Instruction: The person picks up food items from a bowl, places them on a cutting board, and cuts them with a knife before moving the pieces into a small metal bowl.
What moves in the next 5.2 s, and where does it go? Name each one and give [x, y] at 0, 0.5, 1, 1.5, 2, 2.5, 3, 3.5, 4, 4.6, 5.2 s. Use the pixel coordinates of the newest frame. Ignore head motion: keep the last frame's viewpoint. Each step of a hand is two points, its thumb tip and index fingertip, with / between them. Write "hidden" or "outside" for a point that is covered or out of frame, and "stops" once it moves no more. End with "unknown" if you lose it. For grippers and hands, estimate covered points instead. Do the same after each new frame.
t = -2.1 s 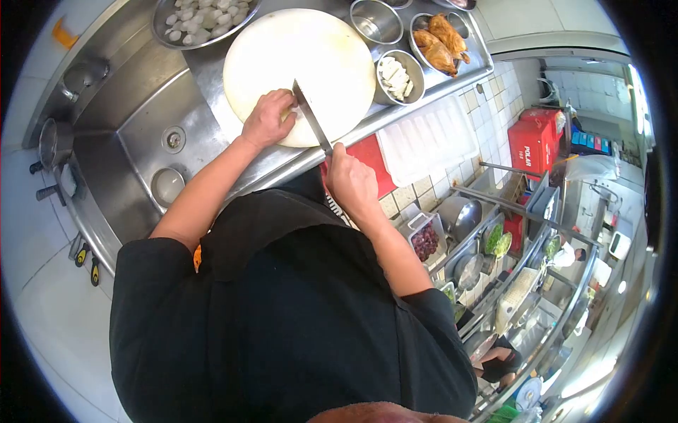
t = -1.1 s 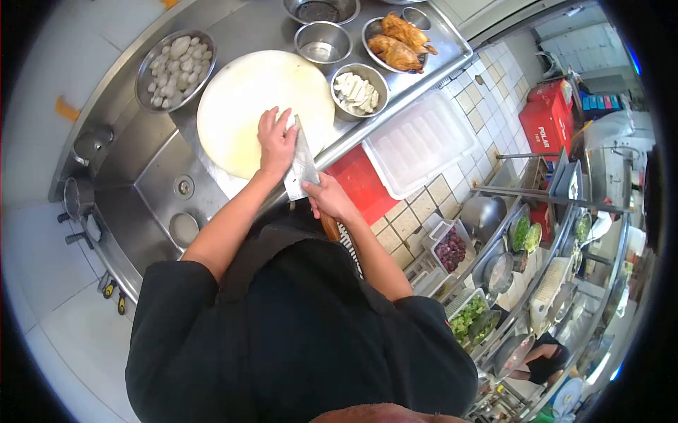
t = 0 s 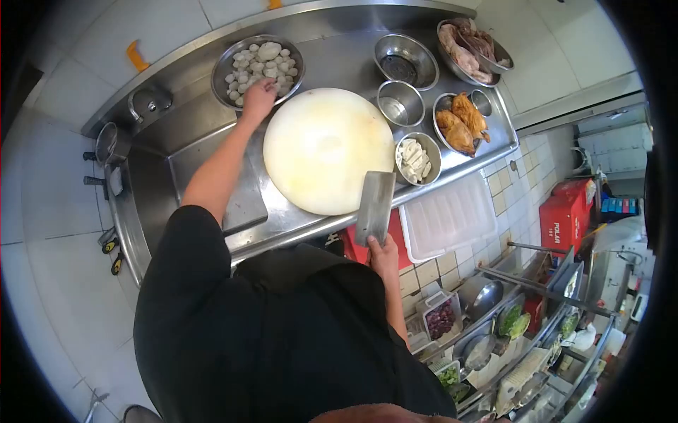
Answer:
steel cleaver with wooden handle: [374, 217] [362, 212] [364, 209] [374, 207] [375, 195] [368, 197] [362, 199] [357, 206] [343, 197] [366, 198] [363, 199]
white food piece: hidden [253, 92] [294, 112] [346, 181] [346, 175] [346, 176] [345, 176] [345, 175] [334, 171] [344, 175] [345, 176]
left hand: [276, 87]/[275, 83] [258, 89]/[260, 78] [295, 121]/[289, 109] [340, 194]/[340, 178] [341, 185]/[341, 172] [341, 186]/[341, 170] [335, 183]/[341, 171] [335, 183]/[339, 173] [336, 185]/[330, 172] [333, 184]/[340, 169] [338, 185]/[343, 171]
right hand: [371, 236]/[371, 237] [357, 233]/[364, 229] [364, 223]/[365, 225] [377, 217]/[373, 220] [378, 204]/[376, 211] [368, 206]/[367, 212] [363, 212]/[365, 218] [357, 218]/[359, 223] [344, 218]/[351, 218] [369, 221]/[378, 219] [370, 228]/[374, 223]

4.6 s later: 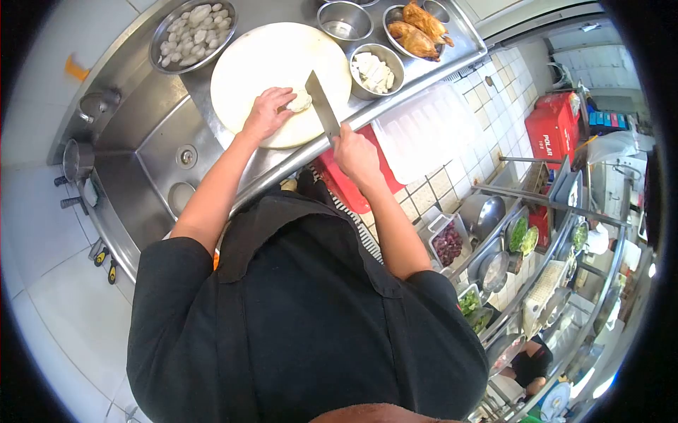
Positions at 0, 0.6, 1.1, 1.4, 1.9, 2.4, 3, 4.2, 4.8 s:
steel cleaver with wooden handle: [326, 116] [323, 118] [316, 117] [308, 108] [309, 117] [307, 107] [300, 113] [396, 129] [354, 131]
white food piece: [299, 102] [299, 101] [295, 103] [296, 103] [293, 102] [288, 102] [290, 100] [379, 67] hidden
left hand: [289, 114]/[293, 96] [295, 112]/[296, 97] [292, 111]/[297, 95] [294, 112]/[297, 97] [291, 112]/[291, 99] [283, 112]/[283, 101] [285, 112]/[285, 102] [398, 76]/[398, 65] [221, 95]/[196, 86]
right hand: [335, 139]/[345, 136] [339, 147]/[341, 141] [332, 148]/[338, 147] [325, 139]/[328, 135] [328, 150]/[331, 147] [324, 132]/[328, 132] [313, 135]/[322, 135] [390, 139]/[389, 140] [355, 150]/[353, 150]

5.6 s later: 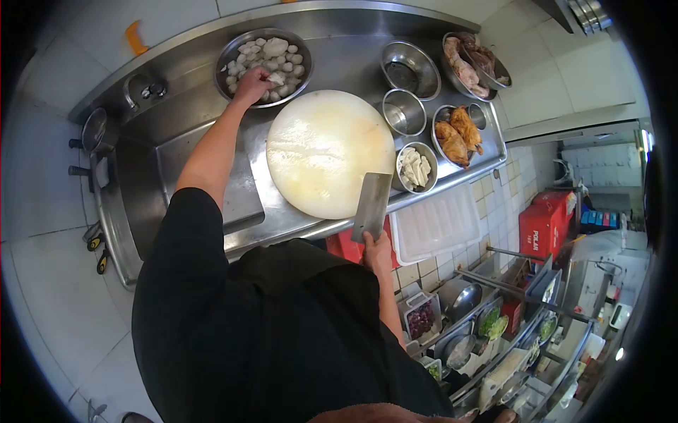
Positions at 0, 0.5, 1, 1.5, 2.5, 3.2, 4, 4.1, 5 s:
steel cleaver with wooden handle: [371, 216] [371, 214] [367, 214] [357, 213] [371, 231] [373, 229] [373, 224] [374, 224] [371, 217]
small white food piece: [275, 78] [273, 68] [338, 193] [339, 192] [370, 167] hidden hidden hidden hidden
white food piece: hidden hidden hidden hidden hidden hidden [256, 77] [263, 80] [346, 189]
left hand: [273, 85]/[268, 79] [274, 73]/[275, 62] [332, 196]/[339, 187] [337, 194]/[338, 188] [370, 176]/[372, 163] [333, 129]/[334, 120] [252, 73]/[251, 66] [260, 73]/[259, 67] [337, 194]/[339, 183]
right hand: [366, 232]/[371, 232] [368, 231]/[372, 231] [366, 233]/[374, 235] [364, 241]/[372, 241] [370, 247]/[373, 248] [369, 246]/[374, 244] [370, 240]/[376, 242] [370, 240]/[374, 243] [372, 227]/[368, 231]

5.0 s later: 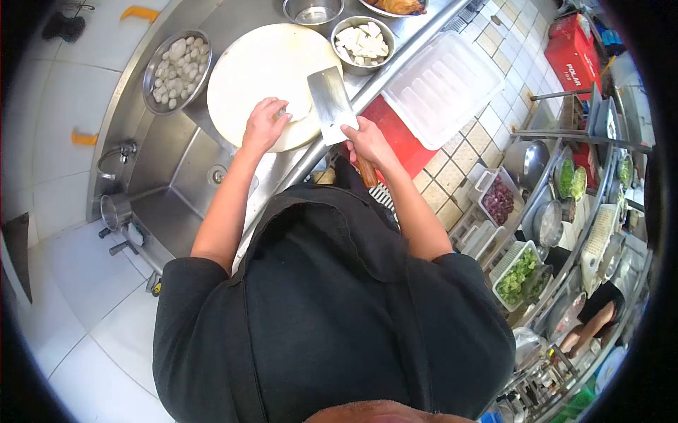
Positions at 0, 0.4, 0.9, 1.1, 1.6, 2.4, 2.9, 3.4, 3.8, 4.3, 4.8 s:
steel cleaver with wooden handle: [337, 116] [333, 115] [327, 114] [325, 113] [325, 124] [317, 128] [317, 137] [301, 136] [327, 116] [319, 118] [310, 117]
white food piece: [296, 108] [297, 109] [299, 111] [298, 112] [297, 111] [293, 111] [292, 111] [279, 113] [285, 114] stops
left hand: [289, 117]/[286, 106] [293, 120]/[287, 111] [292, 119]/[289, 108] [292, 120]/[288, 110] [288, 122]/[288, 110] [282, 124]/[282, 116] [282, 125]/[282, 117] [278, 131]/[273, 121] [292, 123]/[279, 118] [286, 128]/[282, 115] [291, 125]/[287, 111]
right hand: [343, 126]/[345, 132] [339, 125]/[340, 131] [331, 124]/[331, 129] [328, 123]/[330, 129] [330, 136]/[331, 142] [322, 138]/[330, 145] [322, 149]/[327, 153] [313, 154]/[323, 150] [342, 133]/[355, 130] [342, 145]/[349, 137] [336, 139]/[343, 134]

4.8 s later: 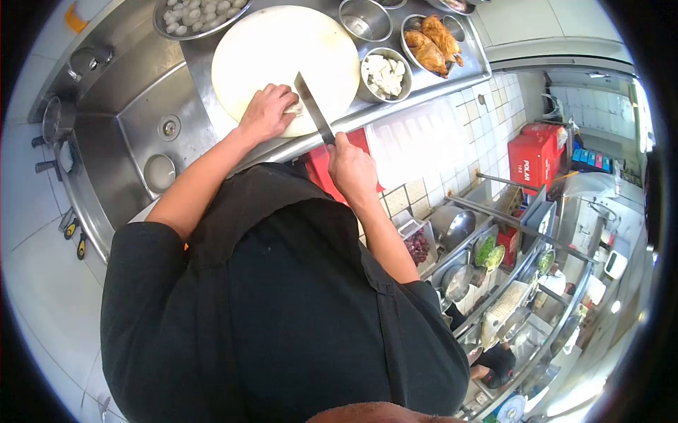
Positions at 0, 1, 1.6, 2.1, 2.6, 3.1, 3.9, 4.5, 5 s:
steel cleaver with wooden handle: [319, 118] [309, 118] [305, 117] [305, 117] [311, 139] [397, 132] [349, 134] [335, 125] [334, 124]
white food piece: [293, 107] [288, 106] [284, 106] [282, 104] [305, 92] [393, 70] hidden hidden hidden
left hand: [291, 116]/[294, 100] [286, 114]/[289, 100] [278, 115]/[281, 102] [279, 114]/[280, 104] [311, 104]/[310, 83] [398, 79]/[404, 61] [211, 3]/[211, 0] [197, 18]/[197, 16] [197, 0]/outside
right hand: [334, 151]/[341, 148] [325, 149]/[333, 148] [320, 144]/[331, 145] [316, 137]/[326, 137] [314, 153]/[313, 157] [393, 142]/[390, 140] [346, 155]/[348, 155] [331, 143]/[340, 140] [331, 144]/[339, 145]

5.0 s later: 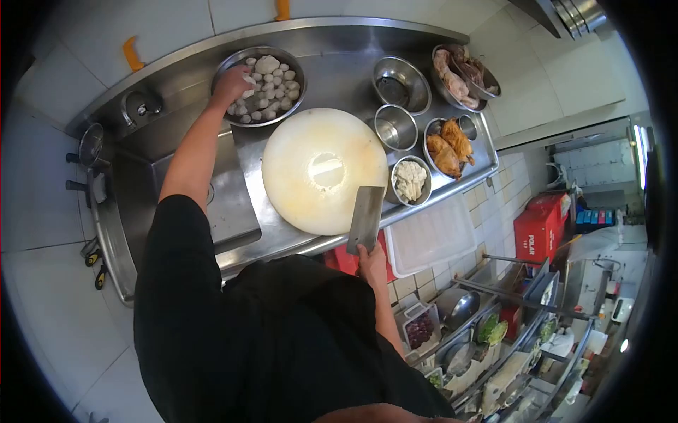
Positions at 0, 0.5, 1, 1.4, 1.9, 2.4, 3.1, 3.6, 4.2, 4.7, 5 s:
steel cleaver with wooden handle: [364, 227] [370, 228] [363, 225] [358, 217] [353, 233] [351, 213] [338, 230] [371, 224] [358, 228] [357, 222] [350, 214]
white food piece: [247, 85] [338, 195] [339, 202] [338, 201] [340, 200] [339, 199] [332, 197] [332, 199] stops
left hand: [253, 86]/[250, 71] [340, 195]/[336, 187] [333, 205]/[337, 196] [330, 204]/[335, 194] [331, 203]/[333, 194] [331, 202]/[333, 194] [324, 202]/[325, 194] [333, 207]/[327, 195] [330, 209]/[335, 193] stops
right hand: [361, 245]/[366, 245] [370, 240]/[367, 241] [364, 237]/[361, 239] [356, 226]/[353, 229] [353, 244]/[349, 248] [349, 220]/[349, 226] [339, 243]/[345, 245] [373, 239]/[379, 240] [360, 250]/[367, 249] [364, 247]/[372, 247] [361, 240]/[364, 239]

